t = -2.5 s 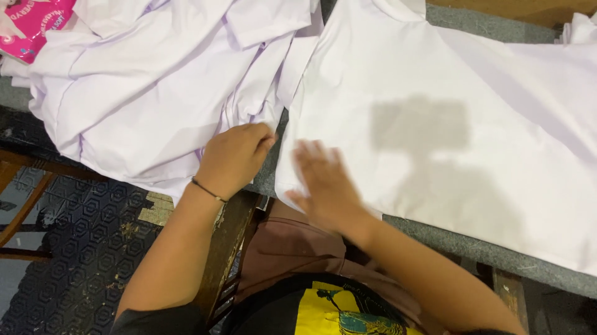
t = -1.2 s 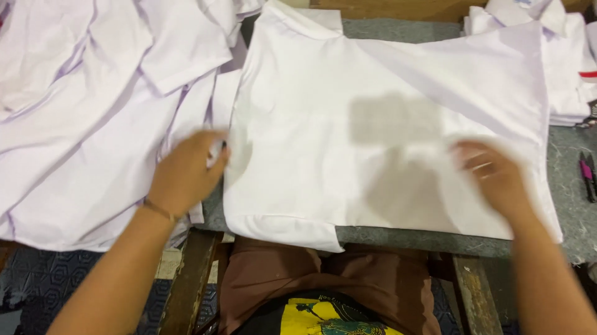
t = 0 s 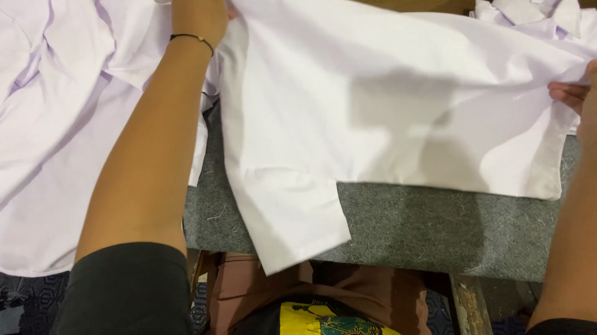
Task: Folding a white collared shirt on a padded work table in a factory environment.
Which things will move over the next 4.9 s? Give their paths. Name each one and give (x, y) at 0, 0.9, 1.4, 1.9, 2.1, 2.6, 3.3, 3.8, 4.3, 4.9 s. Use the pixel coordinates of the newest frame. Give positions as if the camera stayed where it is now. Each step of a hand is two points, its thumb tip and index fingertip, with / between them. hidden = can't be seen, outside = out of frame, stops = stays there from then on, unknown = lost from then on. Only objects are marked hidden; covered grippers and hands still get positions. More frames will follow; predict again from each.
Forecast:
left hand: (222, 1)/(227, 2) (283, 244)/(297, 210) (257, 274)/(272, 266) (253, 191)/(265, 173) (232, 186)/(246, 166) (209, 176)/(221, 156) (214, 176)/(222, 160) (313, 200)/(307, 162) outside/(390, 294) (355, 325)/(376, 264)
right hand: (586, 72)/(580, 71) (323, 269)/(303, 236) (302, 209)/(293, 184) (252, 324)/(238, 279) (245, 330)/(226, 305) (218, 241)/(225, 191) (263, 248)/(265, 203) (336, 300)/(325, 273) (392, 207)/(386, 193) (388, 199)/(383, 190)

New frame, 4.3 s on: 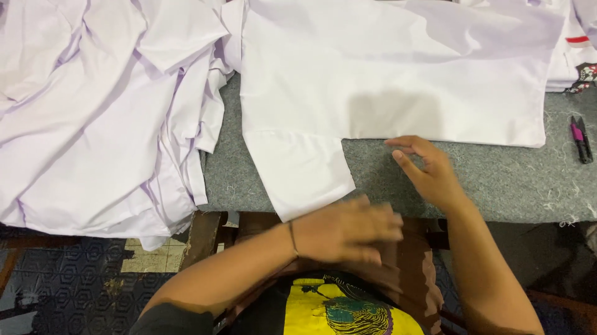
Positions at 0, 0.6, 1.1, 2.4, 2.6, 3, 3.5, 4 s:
white short-sleeved collared shirt: (396, 69) (396, 69) (396, 69) (396, 69) (396, 69) (396, 69) (392, 68) (381, 101)
left hand: (380, 258)/(397, 225) (368, 254)/(382, 206) (320, 174)/(311, 138) (253, 198)/(259, 172) (242, 184)/(252, 165) (240, 150)/(240, 133) (257, 153)/(264, 148) (228, 190)/(239, 184)
right hand: (394, 154)/(388, 144) (390, 150)/(385, 143) (387, 155)/(384, 148) (310, 247)/(296, 226) (362, 216)/(351, 209) (495, 156)/(491, 142) (510, 139)/(503, 134) (509, 190)/(502, 185)

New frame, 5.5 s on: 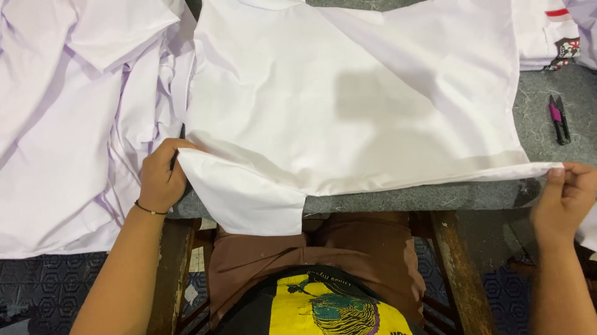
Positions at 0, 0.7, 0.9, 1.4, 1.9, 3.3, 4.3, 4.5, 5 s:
white short-sleeved collared shirt: (354, 104) (356, 82) (358, 79) (356, 80) (354, 80) (350, 81) (342, 106) stops
left hand: (183, 153)/(195, 148) (180, 120)/(182, 109) (178, 123)/(185, 109) (193, 117)/(190, 118) (192, 119)/(187, 121) (190, 134)/(168, 124) (184, 183)/(174, 170) (187, 182)/(170, 169) (185, 167)/(171, 156)
right hand: (560, 170)/(563, 167) (536, 130)/(544, 125) (527, 128)/(533, 123) (517, 128)/(523, 127) (516, 126)/(521, 125) (471, 170)/(467, 151) (485, 178)/(480, 174) (509, 168)/(514, 157) (513, 153)/(522, 161)

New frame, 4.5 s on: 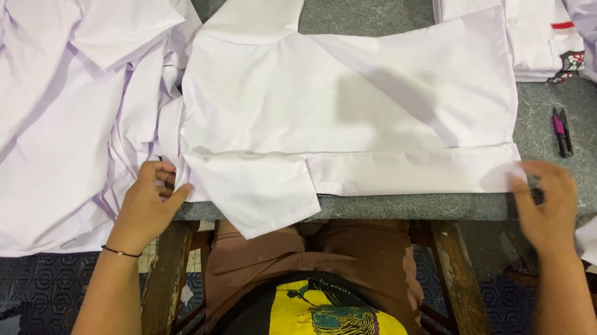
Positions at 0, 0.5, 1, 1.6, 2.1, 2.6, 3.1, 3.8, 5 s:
left hand: (189, 185)/(173, 171) (188, 170)/(174, 157) (189, 166)/(204, 151) (179, 159)/(199, 155) (203, 193)/(223, 183) (219, 171)/(229, 164) (223, 104)/(215, 96) (212, 133)/(199, 136) (180, 190)/(170, 182)
right hand: (513, 181)/(518, 170) (516, 165)/(525, 173) (509, 152)/(522, 161) (512, 153)/(524, 156) (419, 182)/(422, 169) (379, 193)/(379, 176) (382, 192)/(380, 177) (456, 141)/(470, 146) (509, 144)/(514, 140)

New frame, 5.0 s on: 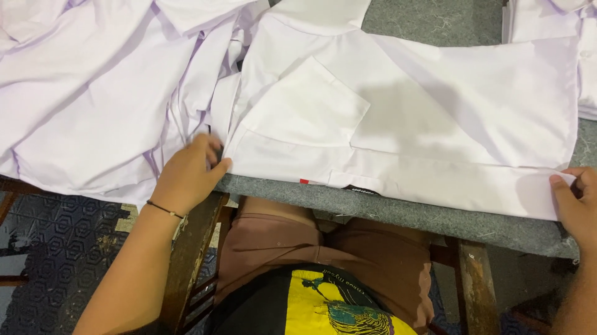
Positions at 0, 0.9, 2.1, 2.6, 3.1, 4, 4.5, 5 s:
left hand: (227, 159)/(218, 150) (253, 104)/(245, 105) (345, 154)/(359, 125) (340, 154)/(335, 123) (341, 159)/(337, 123) (339, 159)/(344, 136) (337, 160)/(329, 123) (328, 157)/(321, 121)
right hand: (557, 178)/(564, 175) (560, 171)/(564, 166) (350, 175)/(353, 146) (424, 177)/(448, 143) (569, 184)/(591, 173) (563, 162)/(565, 165) (568, 164)/(575, 168) (561, 162)/(572, 170)

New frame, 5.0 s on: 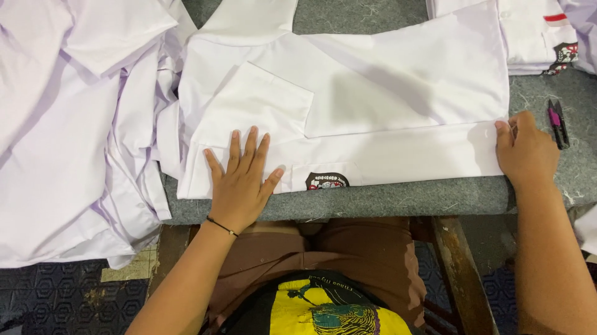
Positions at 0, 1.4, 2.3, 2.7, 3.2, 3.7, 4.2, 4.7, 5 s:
white short-sleeved collared shirt: (343, 110) (346, 114) (346, 114) (346, 114) (346, 114) (346, 114) (354, 115) (351, 117) (357, 114)
left hand: (279, 170)/(266, 135) (286, 173)/(274, 142) (284, 173)/(274, 142) (282, 179)/(274, 142) (216, 200)/(204, 164) (296, 220)/(293, 182) (206, 148)/(186, 125) (213, 148)/(231, 153) (211, 155)/(224, 156)
right hand: (502, 124)/(514, 129) (461, 158)/(483, 133) (375, 171)/(385, 135) (477, 155)/(495, 130) (471, 159)/(490, 133) (470, 159)/(489, 135) (468, 161)/(481, 145) (309, 200)/(301, 185) (284, 203)/(275, 187)

